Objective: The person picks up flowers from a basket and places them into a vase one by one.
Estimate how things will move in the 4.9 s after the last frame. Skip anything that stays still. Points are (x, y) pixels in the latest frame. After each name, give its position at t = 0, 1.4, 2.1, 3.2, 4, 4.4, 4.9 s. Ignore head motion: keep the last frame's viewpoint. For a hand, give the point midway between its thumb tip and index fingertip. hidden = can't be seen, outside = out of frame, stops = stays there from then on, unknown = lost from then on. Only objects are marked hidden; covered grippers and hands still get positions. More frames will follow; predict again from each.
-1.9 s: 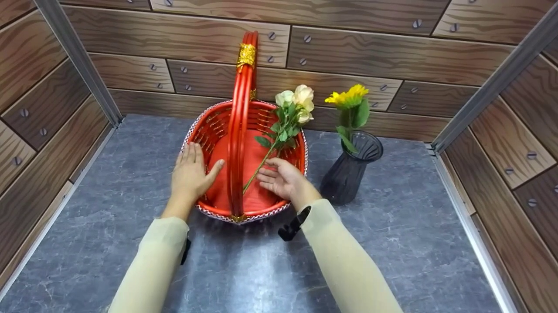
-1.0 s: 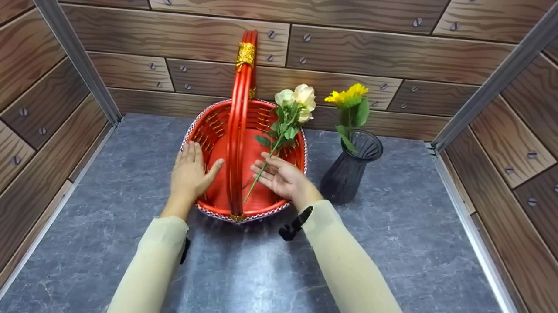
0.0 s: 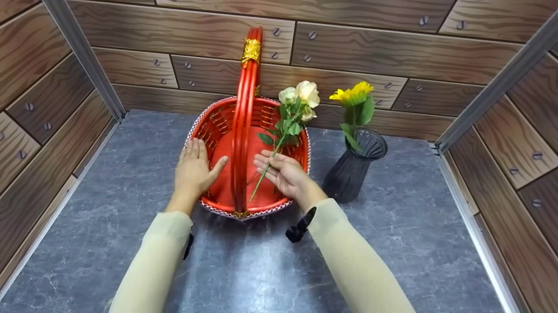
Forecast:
large peach rose with long stem: (284, 136) (308, 118) (322, 102) (373, 80) (417, 72) (425, 66) (425, 66)
right hand: (275, 159) (297, 147) (308, 135) (353, 114) (388, 109) (394, 107) (396, 106)

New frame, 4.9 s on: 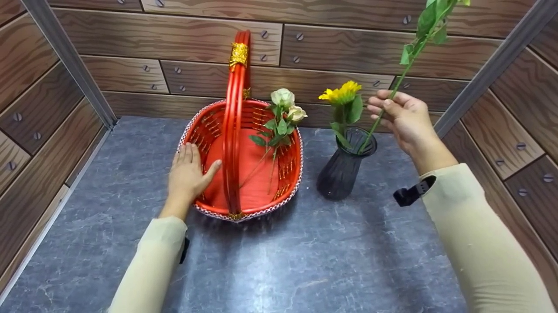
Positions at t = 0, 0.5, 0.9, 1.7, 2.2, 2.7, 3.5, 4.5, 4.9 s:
large peach rose with long stem: (410, 63) (403, 69) (391, 81) (394, 92) (388, 97) (381, 103) (372, 115) stops
right hand: (384, 104) (380, 109) (372, 118) (378, 115) (373, 122) (371, 128) (377, 125) (321, 135) (307, 140)

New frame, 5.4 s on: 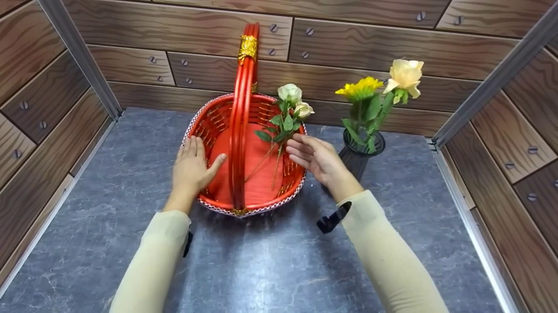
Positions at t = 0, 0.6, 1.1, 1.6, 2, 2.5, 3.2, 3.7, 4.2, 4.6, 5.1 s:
right hand: (306, 141) (296, 145) (290, 148) (284, 151) (284, 152) (283, 153) (282, 153) (281, 150) (280, 149) stops

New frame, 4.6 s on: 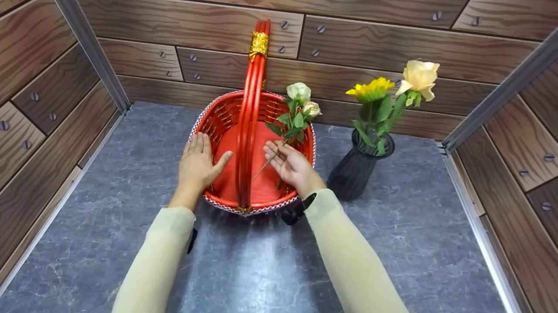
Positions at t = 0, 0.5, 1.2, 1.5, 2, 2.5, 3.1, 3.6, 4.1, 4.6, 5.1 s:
small peach rose with thin stem: (289, 136) (290, 134) (296, 127) (302, 125) (314, 123) (323, 116) (348, 105) (379, 102) (404, 99) (426, 95) (450, 91)
right hand: (285, 147) (285, 146) (291, 141) (298, 140) (308, 136) (317, 131) (338, 126) (364, 122) (388, 119) (408, 114) (426, 110)

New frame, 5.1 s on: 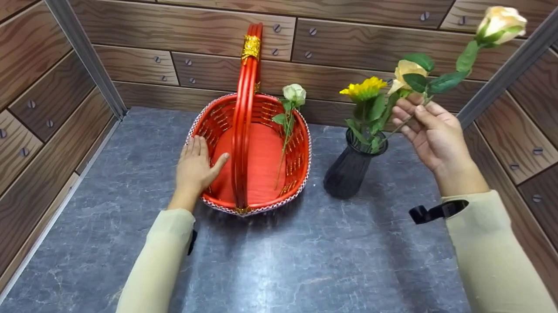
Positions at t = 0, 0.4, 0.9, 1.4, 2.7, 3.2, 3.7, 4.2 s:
small peach rose with thin stem: (439, 88) (445, 90) (430, 96) (420, 101) (407, 121) (401, 121) stops
right hand: (417, 108) (418, 109) (405, 118) (397, 125) (403, 142) (403, 144) (378, 144) (348, 146)

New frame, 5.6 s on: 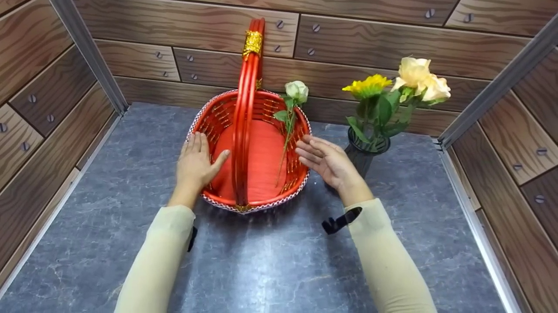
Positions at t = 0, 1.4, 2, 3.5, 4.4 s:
right hand: (314, 144) (303, 146) (298, 143) (292, 140) (291, 140)

